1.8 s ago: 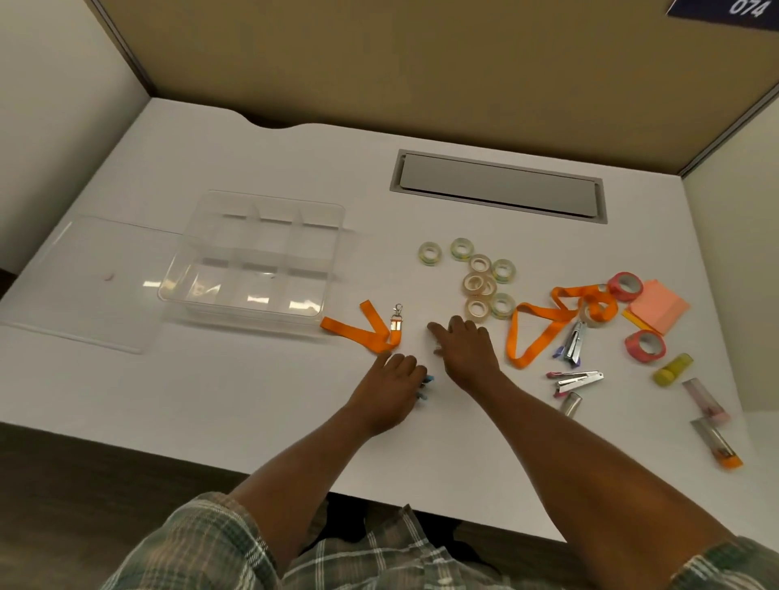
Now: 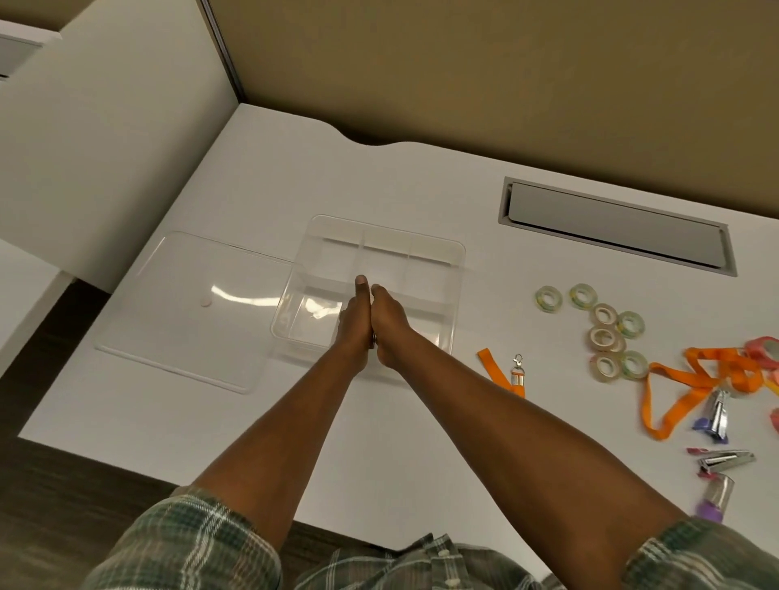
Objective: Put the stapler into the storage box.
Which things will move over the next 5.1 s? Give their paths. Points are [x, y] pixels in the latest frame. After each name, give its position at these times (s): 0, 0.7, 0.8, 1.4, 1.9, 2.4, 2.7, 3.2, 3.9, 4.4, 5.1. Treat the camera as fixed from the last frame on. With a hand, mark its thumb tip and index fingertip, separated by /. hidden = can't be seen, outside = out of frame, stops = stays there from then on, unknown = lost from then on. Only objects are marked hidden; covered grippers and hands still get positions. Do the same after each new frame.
pink-tipped stapler: [723, 460] [723, 460] [723, 460] [723, 460] [701, 455] [686, 444] [657, 421] [568, 382] [387, 309] [363, 308] [382, 338]
purple-tipped stapler: [714, 416] [714, 416] [714, 416] [714, 416] [714, 416] [726, 388] [731, 382] [650, 389] [429, 323] [382, 313] [388, 330]
left hand: [364, 277]/[382, 298] [473, 313]/[469, 314] [510, 334]/[502, 332] [702, 448]/[688, 430] [730, 478]/[711, 448] [716, 462]/[693, 444] [706, 436]/[678, 429] [596, 356]/[586, 376] [395, 304]/[381, 306] [370, 319]/[354, 303] [404, 340]/[394, 333]
right hand: [364, 290]/[360, 305] [484, 332]/[472, 338] [520, 352]/[510, 358] [731, 455]/[720, 454] [760, 449]/[764, 429] [706, 416]/[716, 397] [710, 408]/[724, 393] [669, 379]/[651, 373] [426, 311]/[429, 312] [379, 312]/[387, 309] [430, 342]/[435, 329]

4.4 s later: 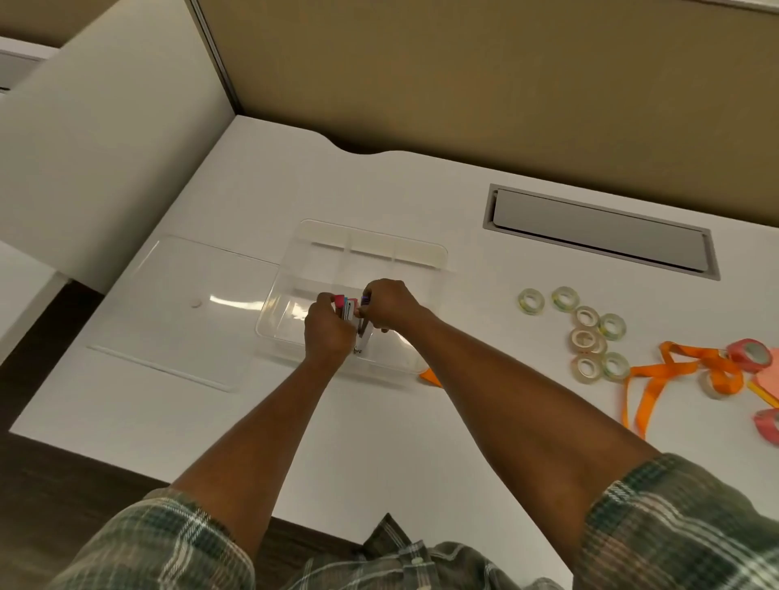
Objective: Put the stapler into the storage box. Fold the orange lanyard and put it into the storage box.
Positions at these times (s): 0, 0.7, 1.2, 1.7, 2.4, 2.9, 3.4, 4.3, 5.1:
pink-tipped stapler: [346, 309] [365, 340] stops
purple-tipped stapler: [364, 314] [370, 331] [376, 346] stops
orange lanyard: [430, 377] [430, 377] [430, 377] [494, 405] [643, 293] [697, 368] [736, 397] [750, 486] outside
orange lanyard: [667, 373] [667, 373] [667, 373] [667, 373] [667, 373] [667, 373] [667, 373] [644, 369] outside
left hand: [352, 319]/[337, 304] [384, 339]/[374, 333] [401, 377]/[391, 367] [508, 426]/[502, 395] [650, 279]/[662, 286] outside [769, 449]/[768, 473] [617, 448]/[627, 434] outside
right hand: [360, 312]/[369, 310] [408, 341]/[414, 329] [429, 397]/[431, 364] [531, 436]/[530, 430] outside outside/[747, 386] outside outside outside

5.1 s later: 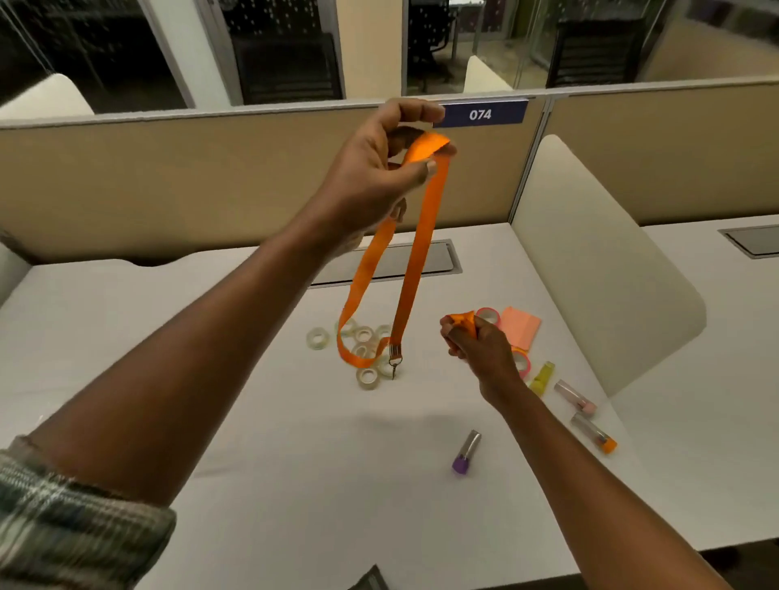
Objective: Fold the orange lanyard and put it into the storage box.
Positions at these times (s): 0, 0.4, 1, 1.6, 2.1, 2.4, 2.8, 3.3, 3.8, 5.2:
orange lanyard: [463, 324] [336, 347] [276, 304] [246, 208] [310, 316] [316, 229] [296, 347] [245, 365] [176, 390] [36, 468]
orange lanyard: [402, 249] [317, 261] [231, 239] [274, 312] [254, 292] [315, 304] [277, 350] [251, 379] [181, 407] [39, 468]
left hand: [427, 166]/[428, 121] [315, 140]/[314, 91] [130, 76]/[129, 34] [289, 280]/[290, 255] [259, 278]/[258, 272] [317, 350]/[324, 367] [253, 305]/[255, 317] [235, 342]/[274, 349] [176, 369]/[192, 366] [106, 426]/[93, 405]
right hand: [437, 326]/[436, 329] [314, 355]/[316, 352] [281, 312]/[275, 313] [260, 225]/[268, 232] [305, 331]/[311, 345] [310, 223]/[293, 226] [285, 311]/[279, 363] [247, 337]/[221, 354] [177, 369]/[173, 379] [173, 467]/[192, 451]

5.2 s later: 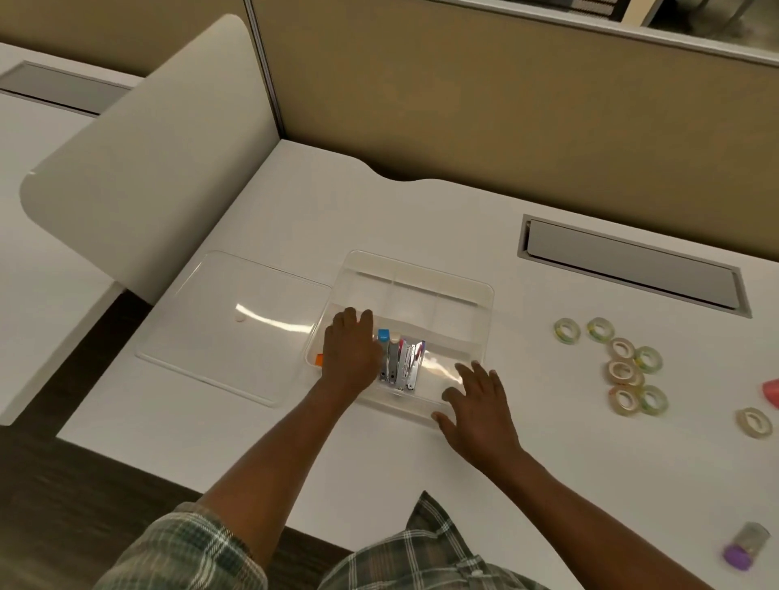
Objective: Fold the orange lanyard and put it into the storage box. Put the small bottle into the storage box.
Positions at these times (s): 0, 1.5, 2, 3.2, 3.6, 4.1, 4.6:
orange lanyard: [320, 360] [402, 388] stops
orange lanyard: [320, 360] [402, 388] stops
small purple-capped bottle: [746, 546] hidden [755, 513] [638, 465] [535, 414] [508, 424] [490, 410]
small orange-capped bottle: outside outside outside [738, 478] [588, 415] [530, 436] [533, 429]
clear compartment storage box: [404, 335] [455, 372] stops
left hand: [381, 346]/[368, 319] [702, 499]/[675, 443] outside [653, 475]/[650, 456] [556, 422]/[541, 404] [523, 409]/[509, 410] [598, 423]/[580, 408]
right hand: [437, 416]/[448, 405] [746, 542]/[764, 525] outside [733, 474]/[732, 465] [584, 409]/[602, 396] [539, 406]/[537, 410] [610, 424]/[605, 423]

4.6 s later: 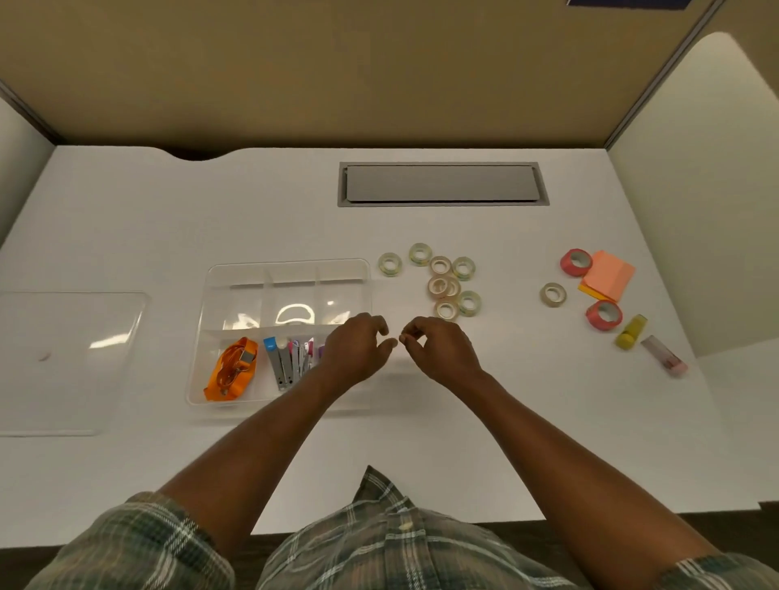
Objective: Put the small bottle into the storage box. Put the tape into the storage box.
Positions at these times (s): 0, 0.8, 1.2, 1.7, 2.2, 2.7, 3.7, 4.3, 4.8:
small pink bottle: [665, 355] [657, 344] [628, 346] [563, 340] [502, 346] [372, 339] [345, 343] stops
small yellow bottle: [631, 331] [631, 331] [631, 331] [636, 327] [602, 351] [418, 349] [354, 368] stops
left hand: [402, 339]/[390, 332] [533, 384]/[523, 372] [585, 379]/[586, 336] [573, 349]/[559, 338] [508, 353]/[498, 355] [373, 347]/[376, 334] [363, 367]/[358, 356] [474, 363]/[465, 357] [520, 371]/[510, 361]
right hand: [411, 337]/[411, 338] [665, 363]/[673, 337] [630, 344]/[633, 346] [641, 326]/[644, 316] [615, 360]/[620, 354] [419, 344]/[417, 327] [376, 353]/[369, 331] [521, 340]/[526, 326] [597, 326]/[602, 303]

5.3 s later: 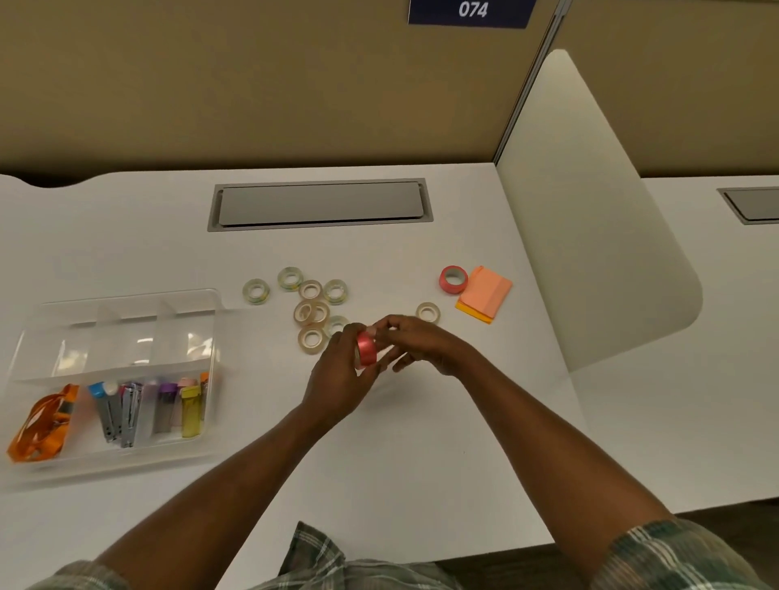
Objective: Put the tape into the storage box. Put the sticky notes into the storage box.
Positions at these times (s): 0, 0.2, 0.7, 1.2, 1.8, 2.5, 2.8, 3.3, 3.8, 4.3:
red tape roll: [365, 348] [358, 358] [315, 370] [159, 377] [61, 352] [66, 360] stops
red tape roll: [453, 280] [445, 279] [425, 276] [178, 314] [70, 321] [79, 328] stops
left hand: [383, 361]/[365, 328] [381, 371]/[359, 344] [334, 381]/[306, 357] [173, 381]/[152, 359] [68, 362]/[40, 342] [97, 350]/[87, 332] [195, 351]/[186, 329] [331, 381]/[326, 358] [338, 402]/[336, 370] [342, 402]/[338, 371]
right hand: [366, 329]/[370, 338] [417, 294]/[429, 289] [410, 290]/[409, 283] [169, 329]/[167, 323] [77, 354]/[70, 345] [93, 347]/[96, 338] [217, 344]/[216, 336] [401, 349]/[402, 344] [469, 315]/[493, 281] [474, 308]/[496, 286]

